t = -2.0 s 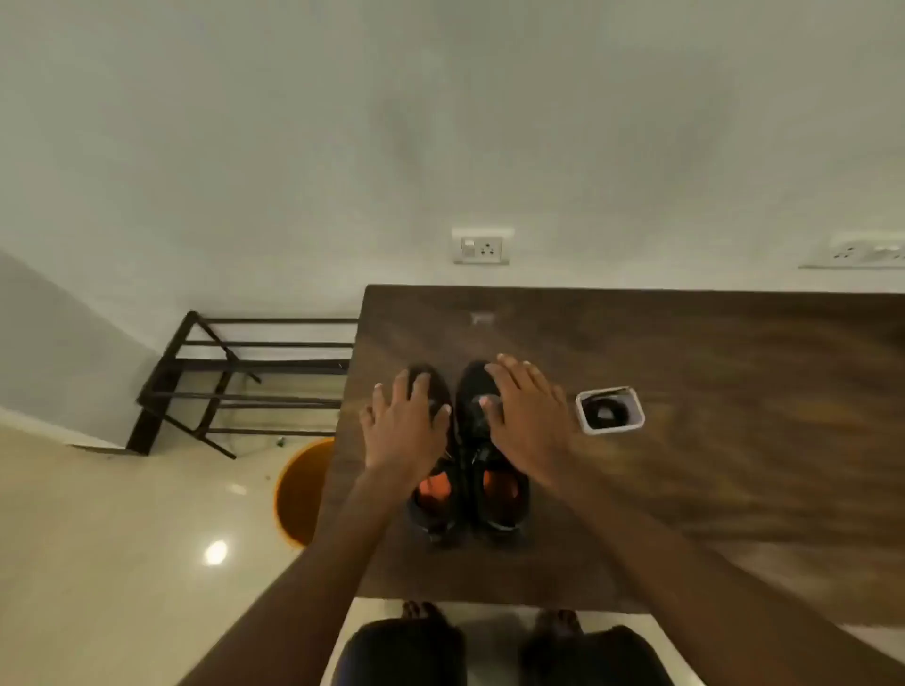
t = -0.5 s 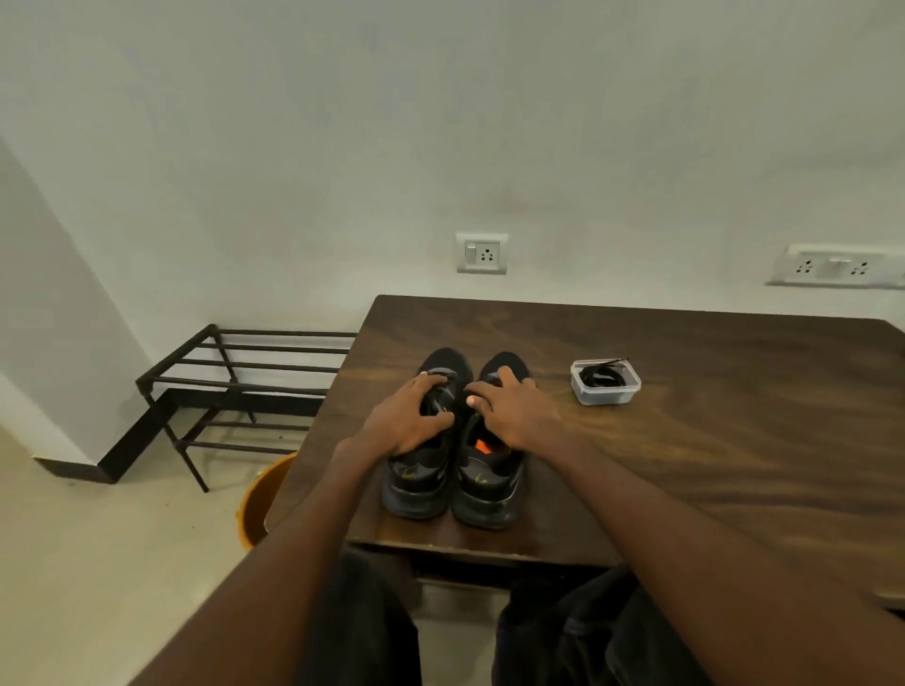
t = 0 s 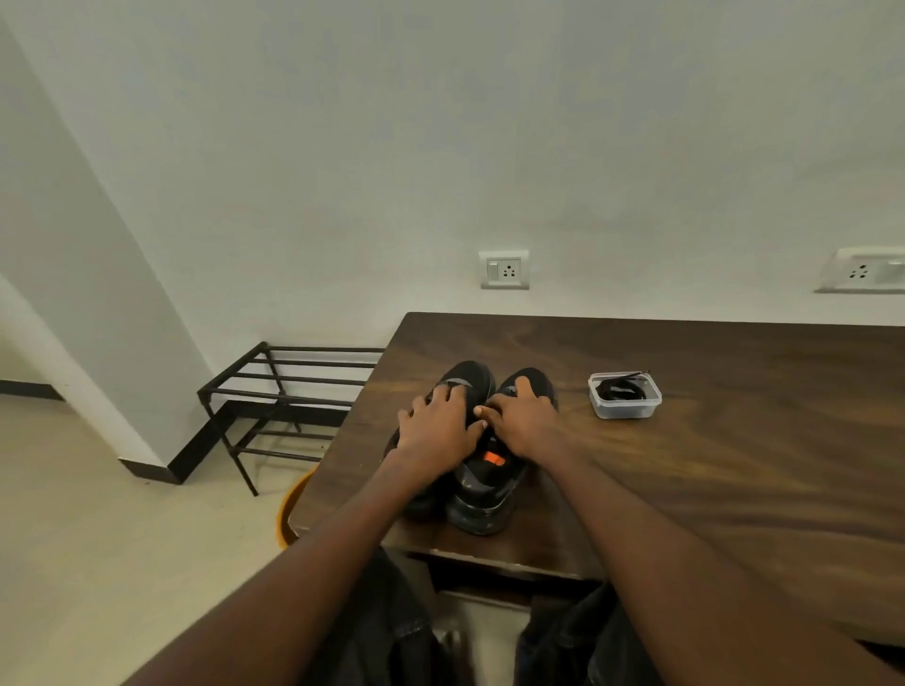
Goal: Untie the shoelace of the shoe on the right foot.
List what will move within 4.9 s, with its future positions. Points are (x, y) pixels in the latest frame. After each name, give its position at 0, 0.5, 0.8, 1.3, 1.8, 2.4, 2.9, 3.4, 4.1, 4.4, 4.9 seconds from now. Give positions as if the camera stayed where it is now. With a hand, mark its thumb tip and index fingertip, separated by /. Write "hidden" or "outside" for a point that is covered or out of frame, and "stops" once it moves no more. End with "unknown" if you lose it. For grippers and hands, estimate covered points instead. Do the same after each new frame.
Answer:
black sneaker with orange tongue: (438, 427) (417, 409) (387, 410) (478, 433) (505, 442) (505, 442) (505, 442) (505, 442) (505, 442) (522, 442) (529, 446)
black sneaker with orange tongue: (498, 453) (465, 441) (433, 443) (404, 451) (439, 441) stops
black shoelace: hidden (394, 400) (394, 400) (394, 400) (456, 403) (470, 400) (466, 388) (480, 402) (497, 408) (499, 406) (500, 398)
left hand: (483, 424)/(462, 390) (488, 474)/(454, 440) (439, 462)/(435, 444) (425, 390)/(408, 375) (503, 391)/(512, 381) (487, 376)/(491, 381) (456, 334)/(458, 342) (504, 402)/(499, 396) (470, 370)/(463, 339) (533, 397)/(536, 385) (526, 377)/(526, 371)
right hand: (480, 406)/(489, 412) (469, 392)/(481, 384) (419, 405)/(408, 387) (482, 413)/(511, 395) (532, 418)/(535, 417) (558, 407)/(548, 411) (567, 385)/(551, 378) (567, 372)/(556, 377) (613, 409)/(631, 411) (535, 430)/(535, 383) (539, 408)/(539, 381)

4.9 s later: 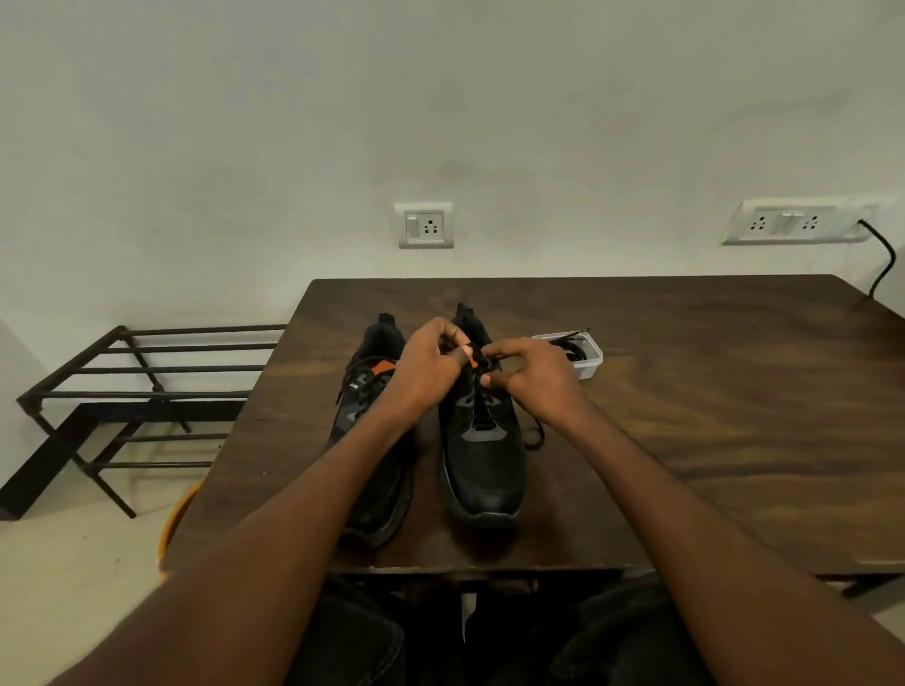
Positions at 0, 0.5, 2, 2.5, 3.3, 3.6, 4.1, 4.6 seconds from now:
black shoelace: (478, 379) (472, 372) (474, 385) (476, 385) (470, 381) (472, 382) (466, 383) (452, 382)
left hand: (465, 345)/(464, 338) (414, 308)/(414, 317) (470, 366)/(467, 360) (465, 351)/(470, 355) (456, 319)/(460, 316) (456, 346)/(469, 346) (452, 365)/(455, 366) (424, 332)/(423, 359)
right hand: (481, 379)/(479, 348) (499, 332)/(496, 336) (471, 441)/(484, 349) (475, 443)/(485, 350) (473, 443)/(486, 349) (472, 446)/(486, 350) (473, 443)/(485, 349) (468, 420)/(480, 354)

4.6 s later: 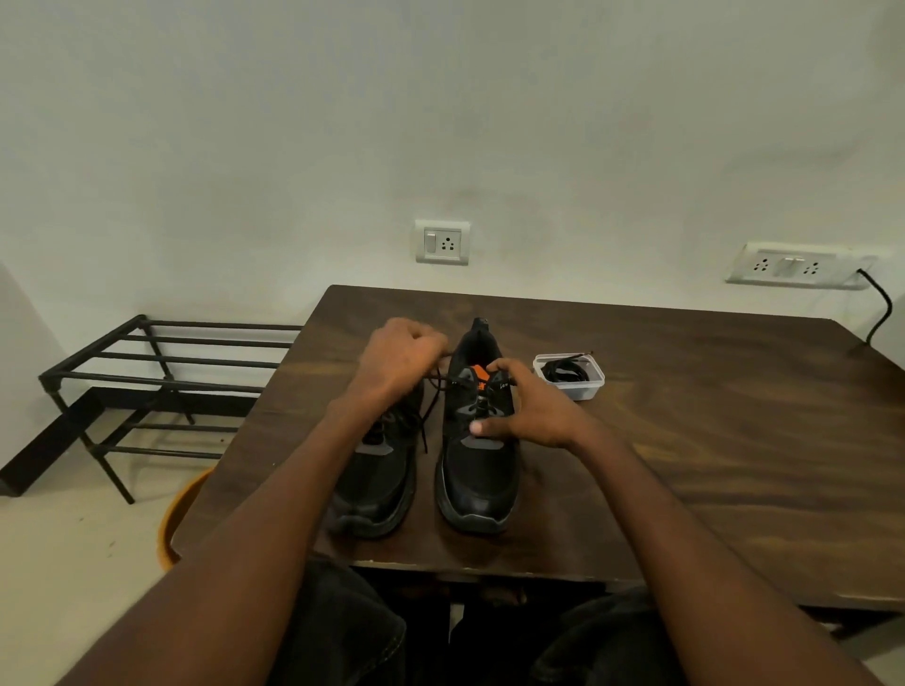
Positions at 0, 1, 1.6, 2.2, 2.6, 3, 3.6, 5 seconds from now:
black shoelace: (461, 390) (487, 399) (491, 394) (495, 395) (493, 397) (498, 399) (499, 399) (484, 402)
left hand: (439, 342)/(436, 367) (481, 416)/(480, 362) (483, 414)/(475, 362) (481, 412)/(480, 361) (481, 412)/(484, 368) (483, 411)/(484, 369) (485, 400)/(486, 375) (477, 379)/(483, 382)
right hand: (473, 428)/(488, 367) (497, 362)/(493, 352) (512, 368)/(507, 356) (551, 385)/(556, 379) (521, 364)/(510, 362) (526, 386)/(533, 390) (547, 383)/(538, 392) (486, 455)/(492, 371)

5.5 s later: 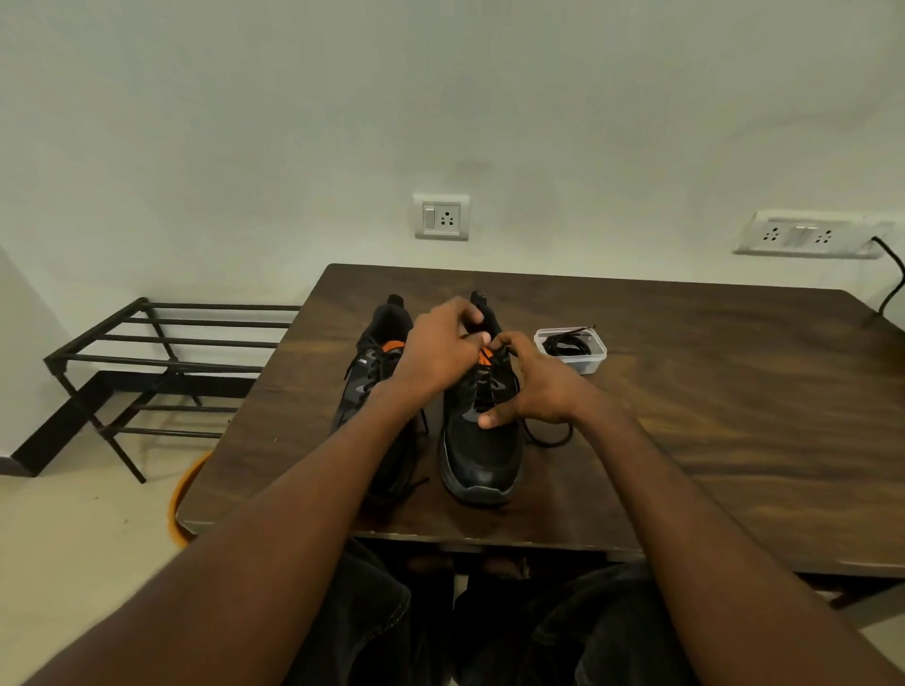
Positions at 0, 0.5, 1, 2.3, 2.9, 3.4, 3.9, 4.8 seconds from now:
left hand: (481, 334)/(481, 325) (459, 308)/(468, 311) (481, 354)/(483, 351) (481, 350)/(478, 343) (457, 309)/(467, 317) (466, 354)/(449, 371) (470, 392)/(479, 344) (475, 377)/(476, 348)
right hand: (485, 425)/(493, 345) (483, 424)/(492, 344) (482, 424)/(495, 338) (484, 425)/(490, 340) (485, 424)/(490, 340) (475, 399)/(480, 338) (485, 359)/(475, 356) (488, 351)/(482, 337)

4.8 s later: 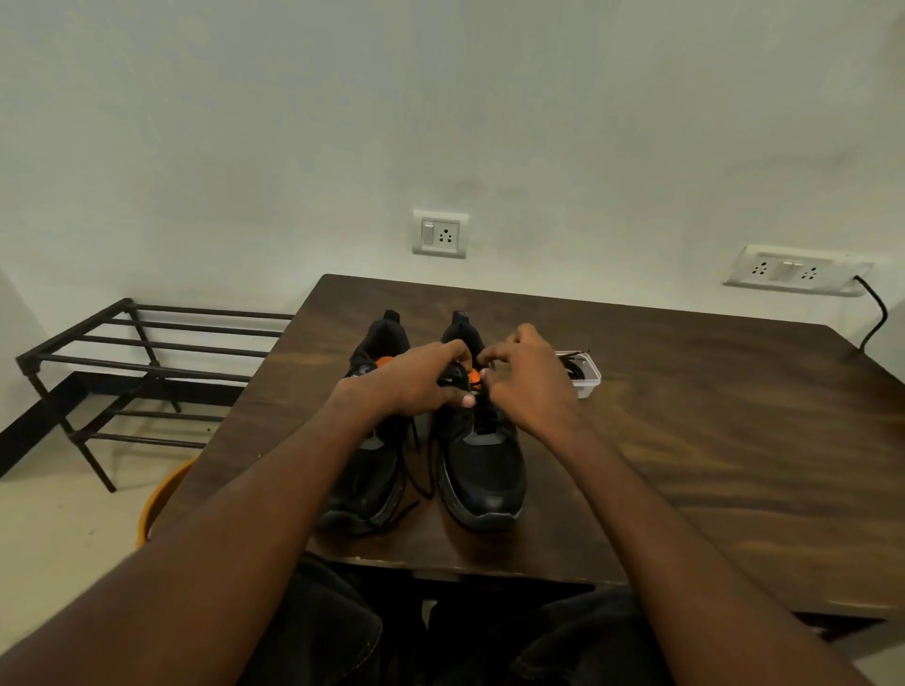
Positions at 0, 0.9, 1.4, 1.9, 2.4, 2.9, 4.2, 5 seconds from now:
left hand: (471, 398)/(472, 369) (459, 374)/(469, 369) (464, 376)/(475, 369) (459, 371)/(474, 370) (460, 372)/(477, 368) (458, 371)/(474, 366) (446, 373)/(470, 373) (445, 372)/(466, 373)
right hand: (484, 373)/(479, 358) (486, 379)/(477, 361) (491, 397)/(481, 395) (533, 383)/(535, 371) (566, 369)/(569, 367) (566, 360)/(568, 367) (503, 371)/(507, 365) (490, 372)/(492, 383)

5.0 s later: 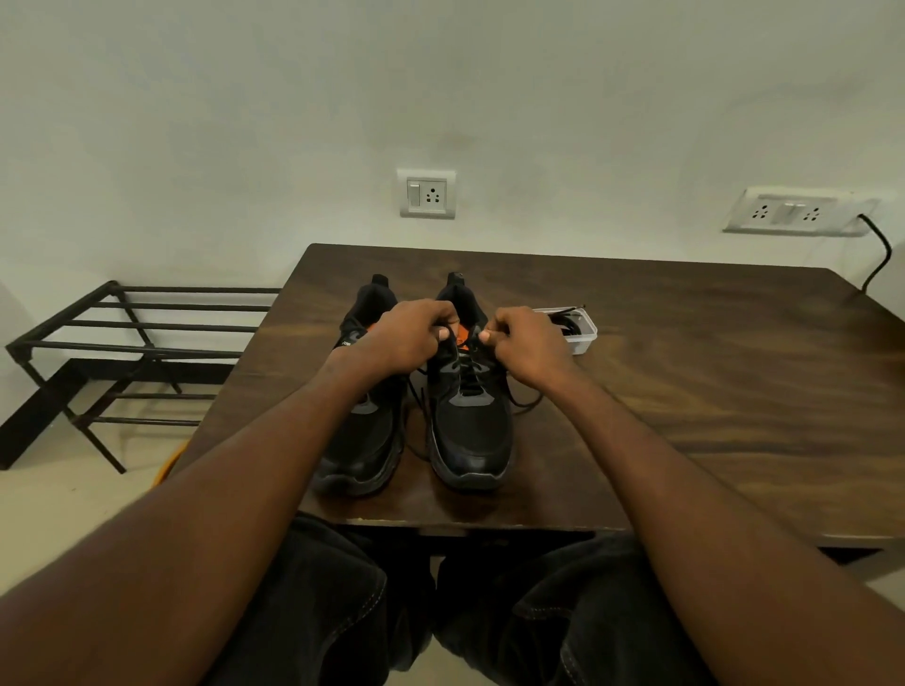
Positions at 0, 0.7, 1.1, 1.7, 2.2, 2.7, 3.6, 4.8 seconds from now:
black shoelace: (470, 362) (470, 372) (465, 366) (463, 364) (459, 365) (460, 366) (455, 364) (450, 362)
left hand: (437, 333)/(458, 332) (477, 359)/(469, 363) (461, 348)/(456, 353) (460, 327)/(460, 336) (452, 338)/(459, 342) (451, 353)/(456, 344) (444, 342)/(444, 345) (427, 301)/(434, 303)
right hand: (483, 331)/(486, 342) (489, 390)/(493, 320) (470, 420)/(465, 322) (475, 417)/(470, 322) (469, 414)/(470, 320) stops

